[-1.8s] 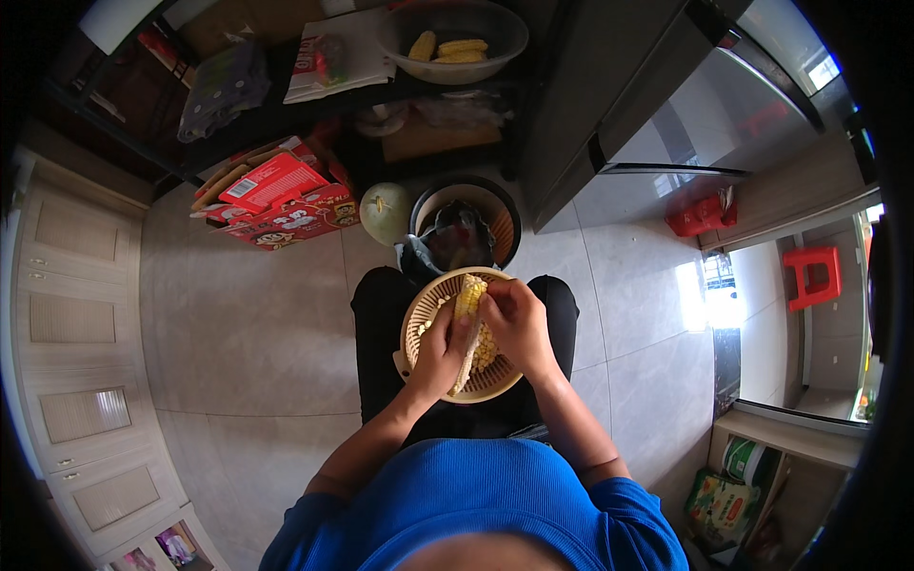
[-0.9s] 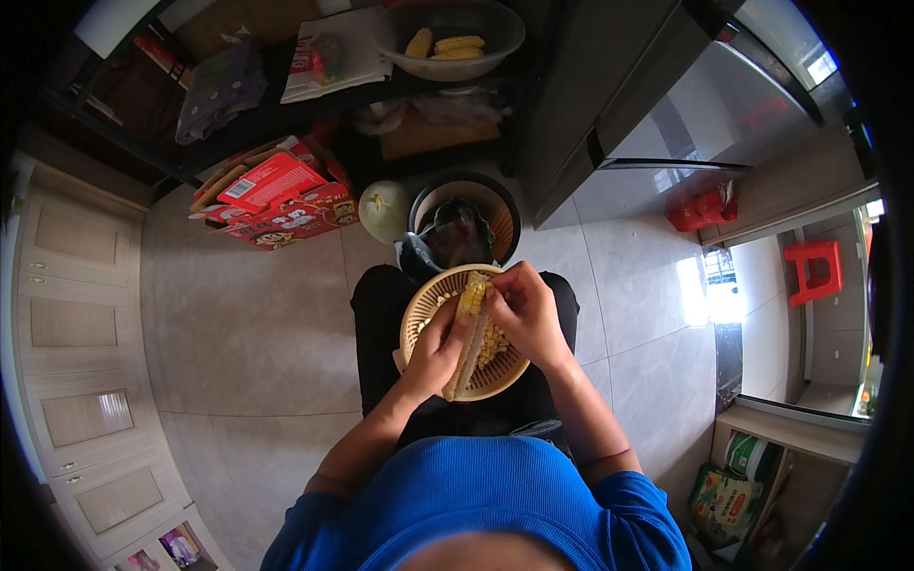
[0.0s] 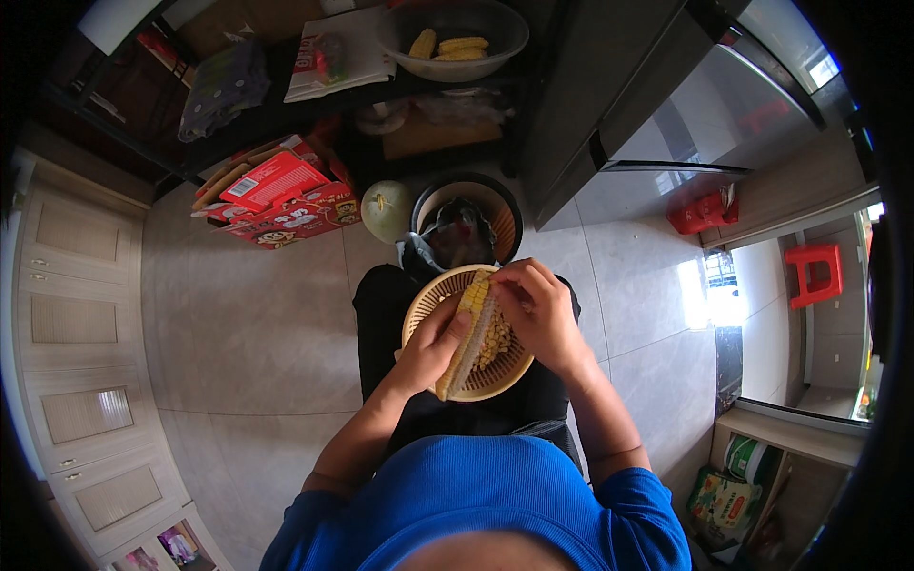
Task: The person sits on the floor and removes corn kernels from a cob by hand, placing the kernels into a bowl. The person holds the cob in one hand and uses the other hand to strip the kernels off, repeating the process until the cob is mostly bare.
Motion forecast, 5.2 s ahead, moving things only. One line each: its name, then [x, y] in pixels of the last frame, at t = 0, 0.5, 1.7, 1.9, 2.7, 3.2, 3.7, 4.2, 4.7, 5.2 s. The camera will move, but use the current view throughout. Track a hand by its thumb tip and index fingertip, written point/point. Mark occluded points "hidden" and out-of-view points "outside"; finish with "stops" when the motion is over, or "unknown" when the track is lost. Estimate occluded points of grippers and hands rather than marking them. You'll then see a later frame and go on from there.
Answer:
partly shelled yellow corn cob: [464, 335] [449, 352] [462, 355] [463, 355] [466, 346] [460, 336] stops
left hand: [463, 311]/[478, 298] [442, 304]/[479, 317] [468, 328]/[459, 310] [469, 327]/[459, 307] [470, 316]/[464, 304] [453, 304]/[458, 293] [458, 299]/[463, 291] [460, 296]/[468, 292] [460, 296]/[472, 304] [466, 310]/[485, 323]
right hand: [502, 291]/[500, 277] [506, 281]/[501, 280] [477, 305]/[470, 313] [474, 305]/[469, 314] [476, 291]/[472, 296] [479, 290]/[474, 291] [469, 296]/[471, 304] [475, 289]/[476, 299] [495, 315]/[494, 302] [481, 408]/[481, 402]

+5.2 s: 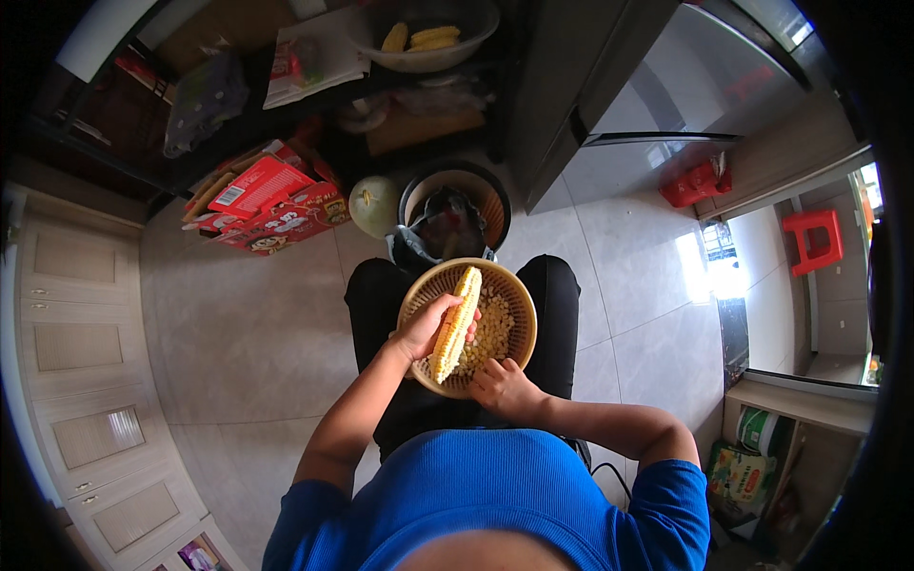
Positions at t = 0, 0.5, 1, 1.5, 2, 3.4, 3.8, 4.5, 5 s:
partly shelled yellow corn cob: [456, 324] [459, 336] [451, 333] [450, 340] [449, 340] [415, 353] [417, 350] [422, 347] [453, 337]
left hand: [458, 298]/[478, 310] [456, 318]/[465, 306] [431, 297]/[442, 291] [433, 305]/[438, 299] [434, 299]/[439, 299] [427, 306]/[424, 311] [437, 307]/[437, 318] [452, 307]/[449, 323] [431, 304]/[441, 298]
right hand: [482, 397]/[482, 391] [480, 363]/[477, 346] [456, 322]/[453, 312] [451, 331]/[453, 329] [454, 321]/[454, 323] [456, 359]/[449, 369] [460, 362]/[448, 358] [463, 365]/[452, 351] [461, 341]/[463, 327]

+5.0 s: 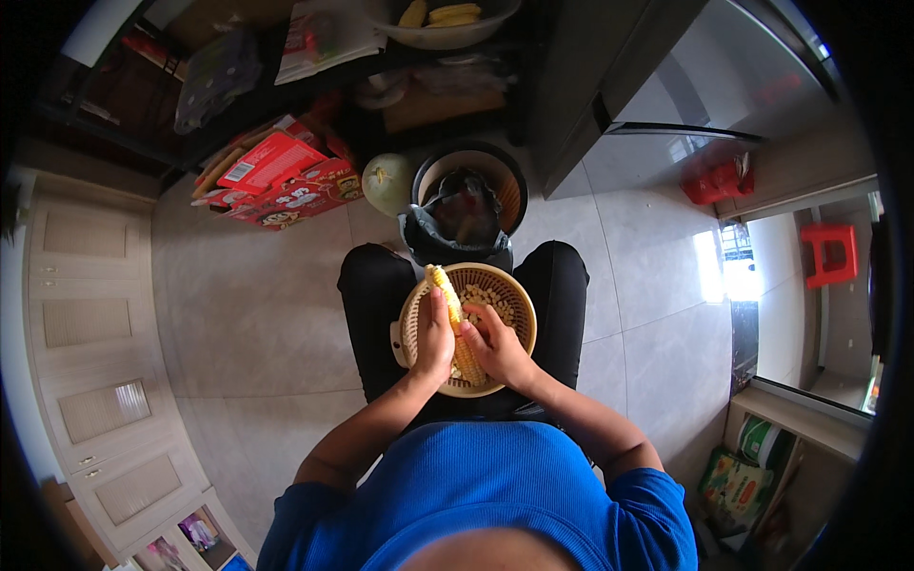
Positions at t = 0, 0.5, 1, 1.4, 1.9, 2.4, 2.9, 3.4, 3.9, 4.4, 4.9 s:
partly shelled yellow corn cob: [456, 323] [449, 319] [444, 312] [443, 302] [444, 299] [441, 292] [439, 293] [431, 287] [426, 289] [418, 286] [432, 282]
left hand: [434, 288]/[446, 282] [428, 282]/[432, 275] [422, 273]/[430, 268] [423, 268]/[428, 275] [422, 261]/[427, 264] [421, 257]/[427, 261] [420, 253]/[429, 259] [403, 251]/[414, 256] [391, 251]/[412, 257] [375, 252]/[406, 258] [395, 248]/[414, 250]
right hand: [464, 327]/[466, 313] [454, 315]/[458, 316] [467, 306]/[460, 306] [459, 315]/[454, 316] [470, 314]/[460, 314] [462, 322]/[459, 314] [472, 314]/[464, 312] [463, 328]/[457, 323] [471, 318]/[460, 319] [463, 338]/[462, 323] [475, 338]/[472, 307]

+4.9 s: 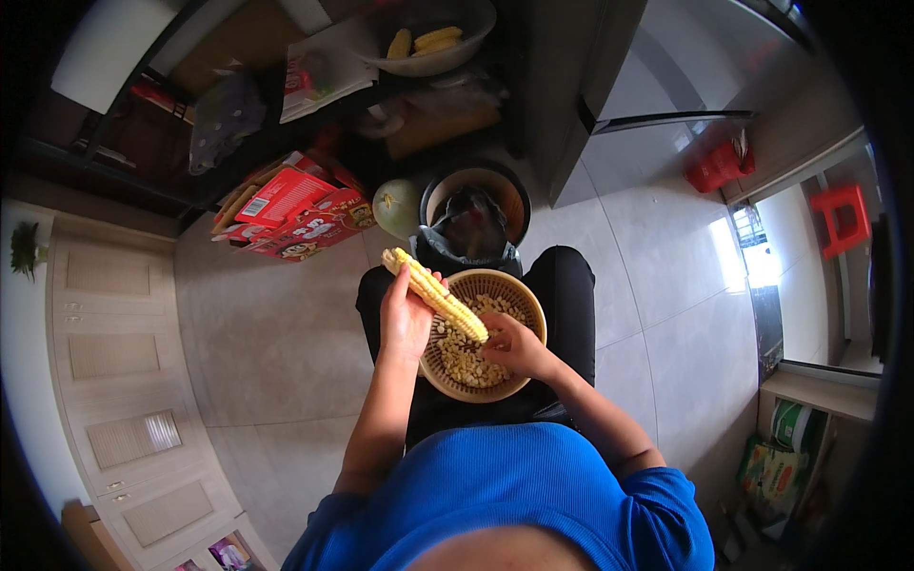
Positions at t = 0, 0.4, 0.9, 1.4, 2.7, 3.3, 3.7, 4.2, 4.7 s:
partly shelled yellow corn cob: [436, 294] [439, 306] [468, 338] [466, 350] [467, 350] [462, 342] [459, 338] stops
left hand: [397, 265]/[416, 265] [406, 284]/[425, 274] [470, 305]/[456, 281] [464, 309]/[455, 291] [459, 303]/[453, 291] [455, 299]/[441, 282] [442, 295]/[446, 282] [445, 288]/[442, 282] [437, 288]/[441, 284]
right hand: [483, 346]/[478, 316] [484, 343]/[473, 320] [467, 287]/[468, 285] [471, 298]/[470, 302] [470, 298]/[466, 299] [462, 306]/[460, 301] [475, 296]/[465, 299] [457, 320]/[461, 309] [470, 313]/[467, 309]

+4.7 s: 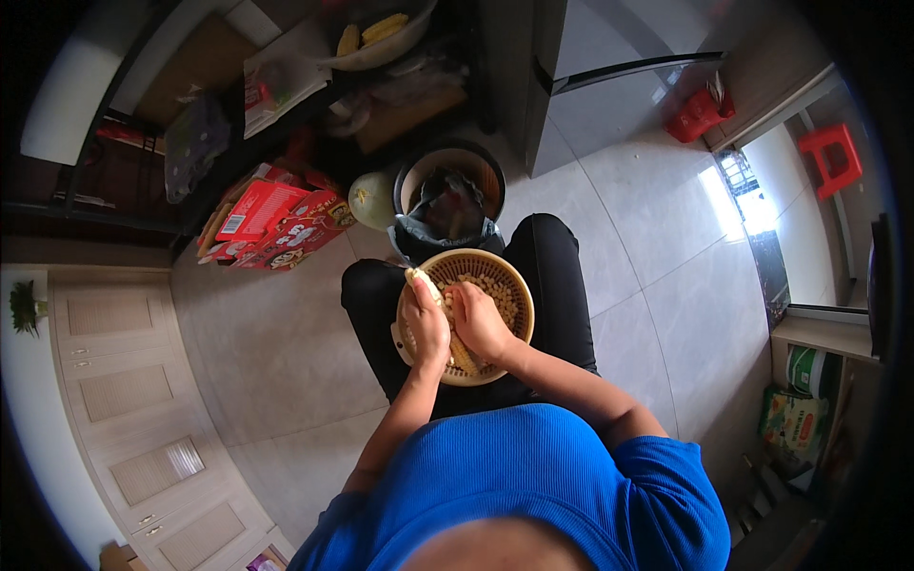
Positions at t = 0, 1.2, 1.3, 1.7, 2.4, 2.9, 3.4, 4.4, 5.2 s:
partly shelled yellow corn cob: [443, 323] [435, 309] [436, 308] [438, 307] [426, 300] [426, 298] [424, 296] [404, 292] [396, 294]
left hand: [416, 275]/[422, 271] [419, 268]/[419, 273] [420, 268]/[420, 274] [420, 266]/[426, 273] [407, 259]/[407, 265] [407, 256]/[407, 258] [403, 254]/[406, 259] [372, 258]/[377, 263] [362, 262]/[370, 270]
right hand: [452, 296]/[450, 292] [447, 306]/[448, 308] [447, 307]/[448, 309] [442, 307]/[442, 312] [444, 309]/[441, 311] [453, 300]/[444, 303] [451, 300]/[445, 305] [446, 311]/[447, 307] [448, 327]/[447, 316]

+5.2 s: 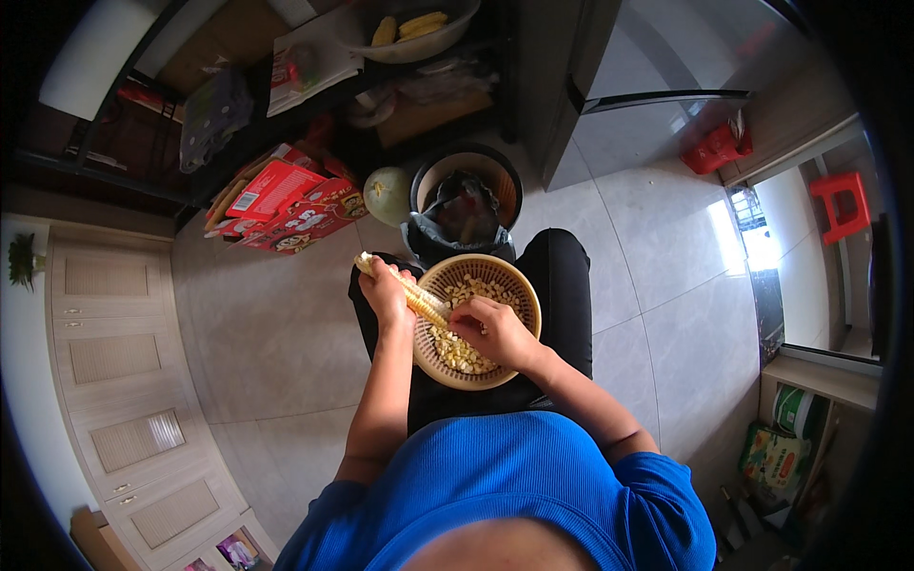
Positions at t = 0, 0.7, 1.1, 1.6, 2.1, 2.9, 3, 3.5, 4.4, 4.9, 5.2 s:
partly shelled yellow corn cob: [406, 291] [409, 298] [415, 265] [461, 312] [467, 327] [472, 330] [473, 332] [472, 326] stops
left hand: [374, 255]/[382, 264] [377, 260]/[383, 266] [366, 253]/[380, 252] [437, 276]/[438, 261] [448, 291]/[454, 284] [451, 291]/[459, 285] [452, 291]/[460, 286] [451, 288]/[460, 283] [458, 285]/[465, 283] [455, 286]/[462, 280] [448, 283]/[460, 280]
right hand: [456, 330]/[456, 319] [476, 240]/[471, 228] [475, 281]/[462, 239] [461, 306]/[465, 288] [458, 294]/[463, 287] [470, 294]/[468, 297] [472, 295]/[470, 298] [473, 286]/[473, 286] [478, 276]/[478, 283] stops

